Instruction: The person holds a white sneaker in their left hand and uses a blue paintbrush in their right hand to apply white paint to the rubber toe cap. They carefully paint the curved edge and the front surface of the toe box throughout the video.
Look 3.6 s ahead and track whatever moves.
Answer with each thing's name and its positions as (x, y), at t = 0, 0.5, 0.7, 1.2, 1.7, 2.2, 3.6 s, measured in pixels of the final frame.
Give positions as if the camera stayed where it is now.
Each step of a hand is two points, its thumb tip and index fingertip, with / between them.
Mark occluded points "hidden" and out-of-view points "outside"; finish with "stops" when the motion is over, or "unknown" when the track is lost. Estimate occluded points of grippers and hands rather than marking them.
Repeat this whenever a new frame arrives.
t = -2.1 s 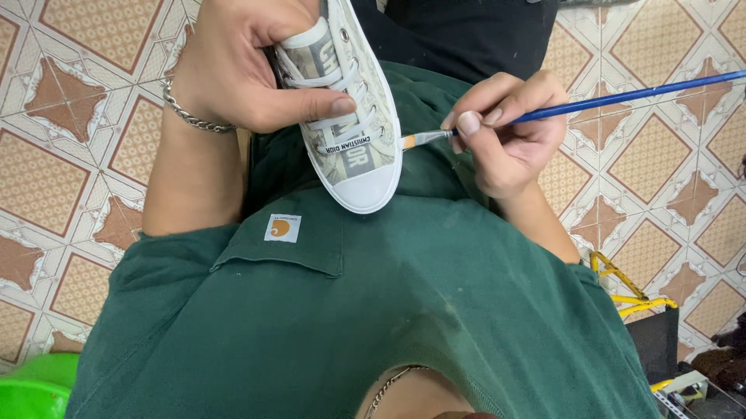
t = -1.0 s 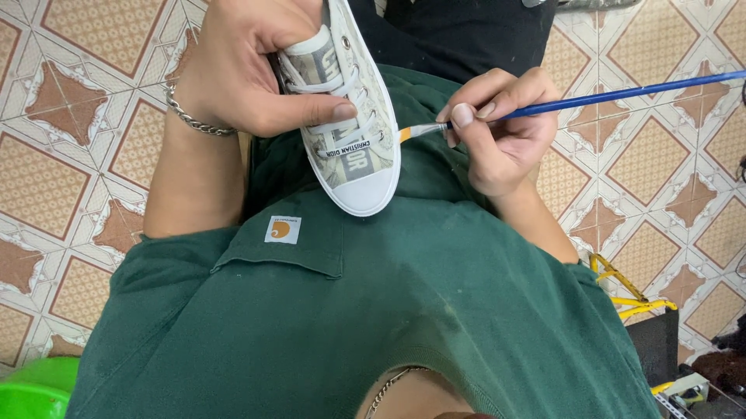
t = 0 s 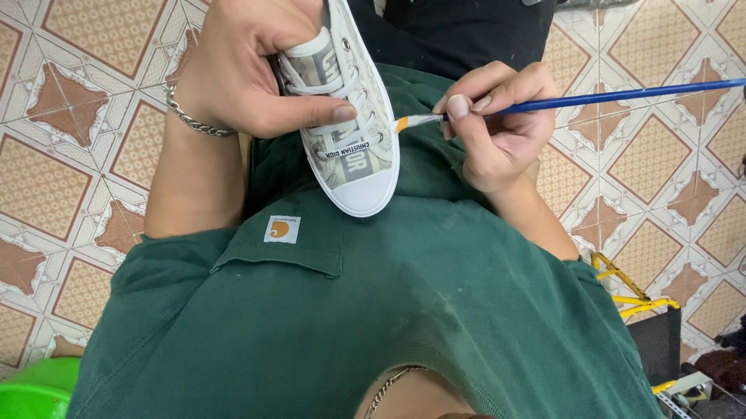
white patterned Dior sneaker: (340, 99) (341, 101) (341, 101) (339, 99) (321, 70) outside (301, 29)
blue paintbrush: (572, 100) (571, 97) (570, 92) (584, 88) (590, 93) (672, 53) (644, 69)
left hand: (363, 108)/(292, 91) (364, 109)/(297, 93) (366, 111)/(301, 98) (361, 108)/(297, 94) (334, 68)/(263, 63) outside outside/(235, 26)
right hand: (455, 94)/(488, 108) (453, 91)/(487, 105) (453, 87)/(488, 99) (494, 55)/(524, 73) (516, 61)/(541, 76) outside/(632, 11) (623, 39)/(632, 60)

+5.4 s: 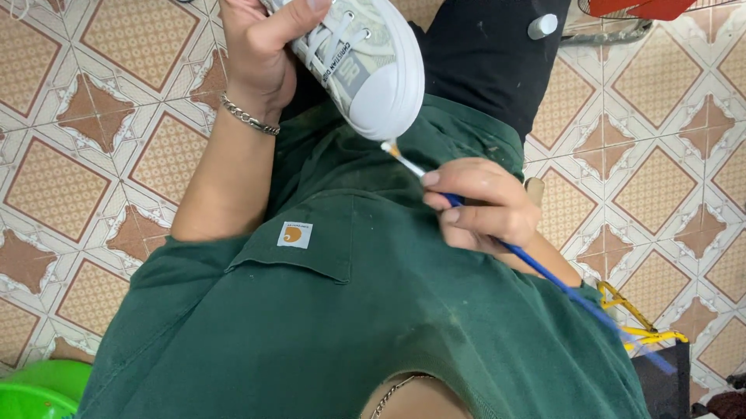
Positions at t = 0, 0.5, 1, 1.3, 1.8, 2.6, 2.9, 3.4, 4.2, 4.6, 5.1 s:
white patterned Dior sneaker: hidden hidden (345, 43) (347, 46) (345, 48) (346, 68) (344, 78) (339, 85) (336, 81) (344, 80) (340, 76)
blue paintbrush: (525, 256) (502, 257) (516, 255) (552, 231) (551, 228) (575, 216) (572, 198) (575, 175) (553, 266) (526, 274) (534, 270)
right hand: (437, 213)/(454, 211) (431, 212)/(440, 213) (442, 218)/(452, 211) (462, 169)/(487, 192) (461, 178)/(485, 194) (470, 173)/(494, 185) (469, 172)/(498, 187) (477, 149)/(505, 166) (429, 229)/(459, 237) (430, 225)/(445, 226) (431, 212)/(447, 218)

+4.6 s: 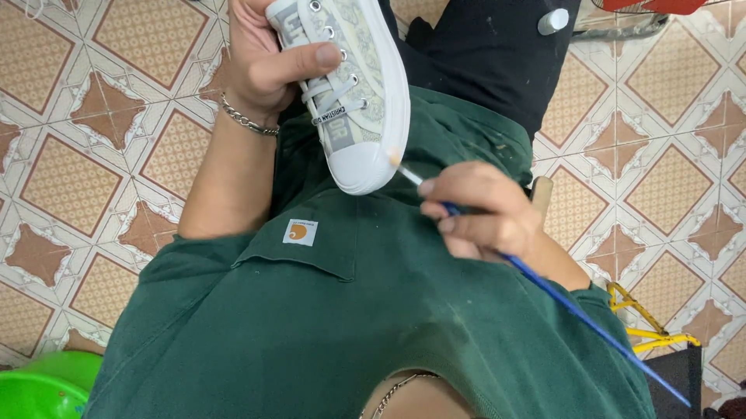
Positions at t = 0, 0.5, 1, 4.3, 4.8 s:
blue paintbrush: (533, 275) (540, 271) (700, 68) (557, 211) (546, 220)
left hand: (339, 52)/(320, 48) (337, 48)/(309, 34) unknown
right hand: (435, 223)/(450, 225) (436, 210)/(452, 217) (645, 19)/(659, 40) (438, 153)/(467, 176) (419, 182)/(450, 197)

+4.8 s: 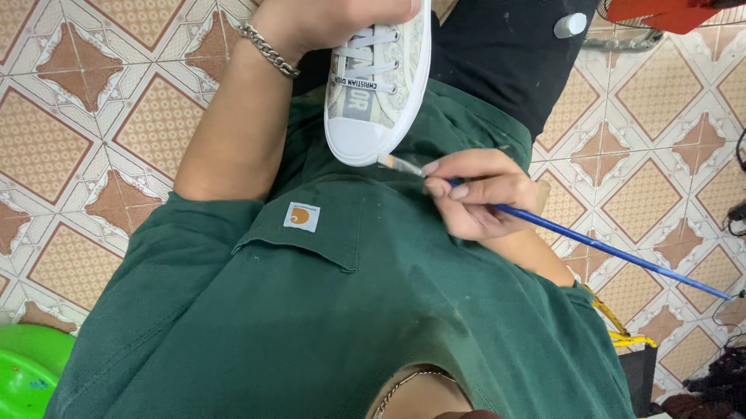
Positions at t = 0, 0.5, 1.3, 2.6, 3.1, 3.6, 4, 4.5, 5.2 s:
blue paintbrush: (552, 226) (579, 192) (576, 211) (563, 210) (549, 238) (547, 237) (624, 180) (704, 82) (684, 75)
right hand: (427, 177)/(458, 195) (476, 131)/(503, 155) (462, 170)/(492, 183) (463, 176)/(491, 187) (447, 211)/(466, 213) (447, 219)/(460, 206) (554, 104)/(580, 144) (628, 31)/(631, 50) (610, 31)/(605, 63)

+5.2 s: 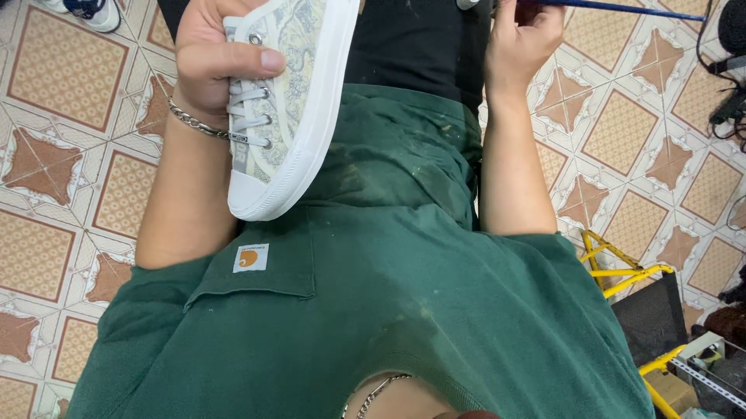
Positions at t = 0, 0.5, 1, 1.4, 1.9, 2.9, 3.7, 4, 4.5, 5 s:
white patterned Dior sneaker: (291, 91) (289, 93) (294, 98) (296, 102) (294, 104) (295, 106) (287, 107) stops
blue paintbrush: (594, 5) (585, 56) (477, 144) (481, 141) (478, 159) (484, 153) (484, 152) (485, 149) (481, 163) (485, 140)
left hand: (282, 62)/(270, 64) (287, 62)/(292, 25) (308, 64)/(315, 66) (310, 70)/(325, 69) (313, 72)/(320, 73) (325, 78)/(325, 78) (325, 82)/(322, 74) (326, 79)/(308, 79) (327, 80)/(319, 81) (326, 84)/(324, 81)
right hand: outside/(518, 16) (524, 5)/(536, 25) (393, 143)/(424, 144) (405, 128)/(434, 138) (388, 158)/(419, 161) (385, 143)/(416, 151) (379, 134)/(412, 144) (379, 129)/(412, 141) (371, 152)/(402, 160) (377, 119)/(413, 132)

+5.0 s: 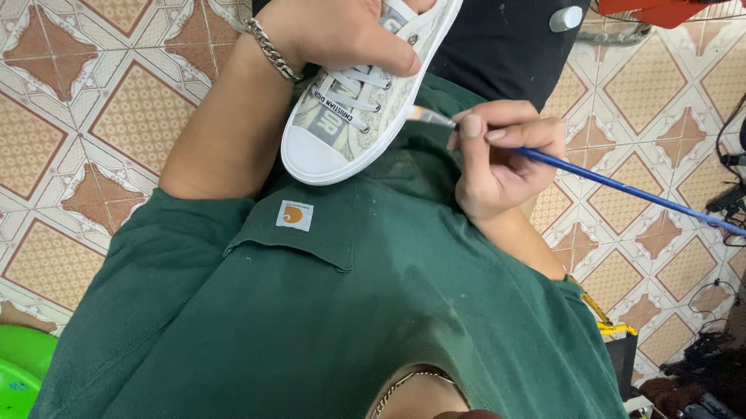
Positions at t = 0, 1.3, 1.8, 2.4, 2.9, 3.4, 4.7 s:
blue paintbrush: (577, 171) (573, 183) (583, 155) (579, 162) (583, 154) (588, 160) (571, 195)
left hand: (413, 65)/(409, 61) (414, 79)/(387, 54) (415, 85)/(375, 44) (413, 88)/(375, 48) (415, 93)/(380, 57) (414, 86)/(381, 57) (399, 48)/(415, 35)
right hand: (471, 117)/(502, 141) (467, 135)/(498, 157) (491, 102)/(520, 127) (488, 116)/(515, 139) (492, 101)/(523, 127) (504, 102)/(530, 129) (469, 160)/(497, 172)

